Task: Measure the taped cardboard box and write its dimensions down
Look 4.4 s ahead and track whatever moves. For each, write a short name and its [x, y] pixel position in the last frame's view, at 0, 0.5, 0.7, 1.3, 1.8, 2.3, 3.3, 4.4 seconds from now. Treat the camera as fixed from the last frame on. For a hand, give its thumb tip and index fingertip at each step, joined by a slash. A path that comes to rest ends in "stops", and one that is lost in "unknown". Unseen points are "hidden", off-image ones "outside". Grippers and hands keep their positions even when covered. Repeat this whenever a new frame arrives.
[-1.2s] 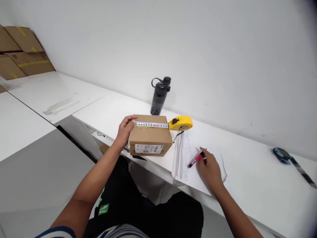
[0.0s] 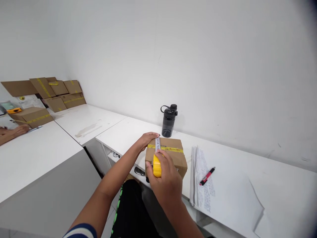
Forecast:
yellow tape measure: [157, 165] [157, 165] [157, 166] [158, 168] [158, 170] [163, 188] [162, 192] [160, 195]
right hand: [151, 162]/[155, 153] [150, 160]/[155, 153] [150, 161]/[155, 154] [150, 164]/[155, 156] [152, 166]/[155, 158] [154, 180]/[158, 173] [156, 195]/[167, 183] [154, 202]/[165, 190]

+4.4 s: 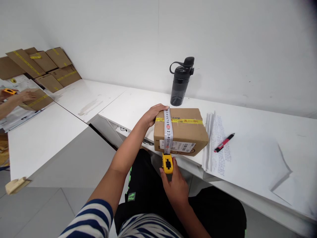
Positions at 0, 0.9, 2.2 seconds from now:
right hand: [162, 169]/[173, 158] [162, 168]/[168, 164] [163, 162]/[169, 157]

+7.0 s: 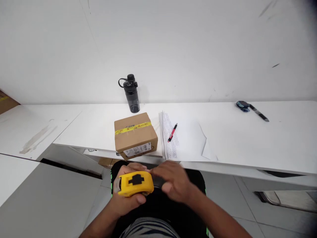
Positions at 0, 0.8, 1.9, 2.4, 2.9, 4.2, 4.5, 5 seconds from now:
yellow tape measure: [136, 184] [172, 157] [172, 157] [173, 157] [172, 158] [155, 183] [141, 170] [154, 118]
red and black pen: [172, 133] [202, 140] [192, 142] [194, 141] [194, 141] [172, 143] stops
left hand: [143, 205]/[138, 177] [180, 165]/[173, 152] [181, 166]/[173, 153] [181, 166]/[173, 153] [180, 167]/[173, 154] [156, 191]/[144, 167] [122, 177]/[121, 183] [115, 137]/[113, 146]
right hand: [164, 188]/[150, 173] [182, 134]/[180, 135] [175, 139]/[183, 147] [176, 139]/[183, 148] [176, 139]/[181, 147] [158, 192]/[153, 156] [140, 183]/[141, 155] [153, 118]/[153, 110]

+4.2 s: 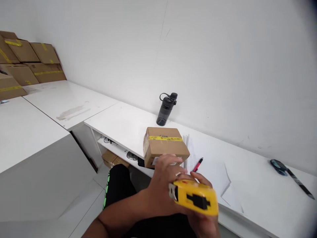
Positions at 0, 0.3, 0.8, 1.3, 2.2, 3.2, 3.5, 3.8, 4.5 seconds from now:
yellow tape measure: [194, 197] [183, 178] [196, 136] [209, 153] [184, 159] [159, 122] [151, 123] [151, 124] [192, 136]
left hand: [195, 205]/[185, 176] [167, 175]/[156, 181] [154, 137]/[146, 144] [151, 128]/[144, 135] [171, 122]/[167, 127] unknown
right hand: [198, 207]/[192, 171] [179, 189]/[185, 165] [193, 136]/[192, 128] [197, 158]/[204, 147] [182, 157]/[191, 148] [159, 126]/[157, 114] [148, 123]/[145, 115] [151, 126]/[147, 117] [191, 139]/[186, 128]

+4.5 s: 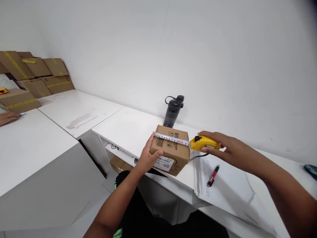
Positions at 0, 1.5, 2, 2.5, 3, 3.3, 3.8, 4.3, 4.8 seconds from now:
yellow tape measure: [204, 143] [218, 203] [204, 199] [203, 201] stops
red and black pen: [213, 176] [213, 176] [249, 192] [242, 188] [243, 188] [243, 188] [245, 188] [247, 188] [238, 186]
left hand: [162, 150]/[154, 133] [227, 218]/[218, 194] [213, 216]/[203, 196] [210, 214]/[203, 197] [206, 211]/[202, 197] [206, 213]/[202, 197] [207, 214]/[202, 197] [207, 214]/[203, 197] [209, 216]/[202, 198]
right hand: [203, 147]/[197, 134] [232, 170]/[222, 161] [231, 174]/[221, 181] [219, 175]/[219, 186] [220, 175]/[218, 185] [220, 175]/[219, 186] [221, 176]/[220, 186] [222, 176]/[221, 187] [225, 172]/[223, 170]

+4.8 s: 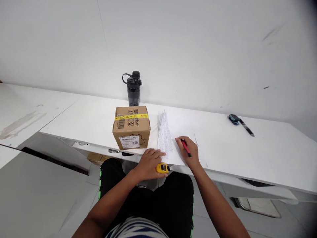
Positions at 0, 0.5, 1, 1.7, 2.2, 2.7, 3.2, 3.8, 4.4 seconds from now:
yellow tape measure: [163, 169] [150, 178] [133, 156] [154, 114] [148, 147] [134, 136] [135, 138] [135, 145] [134, 148]
red and black pen: [186, 147] [170, 149] stops
left hand: [168, 178]/[163, 166] [156, 199]/[146, 169] [116, 158]/[111, 163] [118, 121]/[112, 130] [120, 98]/[119, 105] [133, 107]/[132, 113] [132, 106]/[130, 113] [129, 99]/[133, 111] [131, 99]/[134, 111]
right hand: [177, 139]/[177, 138] [164, 190]/[150, 156] [136, 166]/[132, 146] [154, 115]/[152, 103] [137, 151]/[155, 128] [120, 137]/[129, 125] [127, 144]/[132, 127] [126, 148]/[137, 135] [126, 150]/[136, 139]

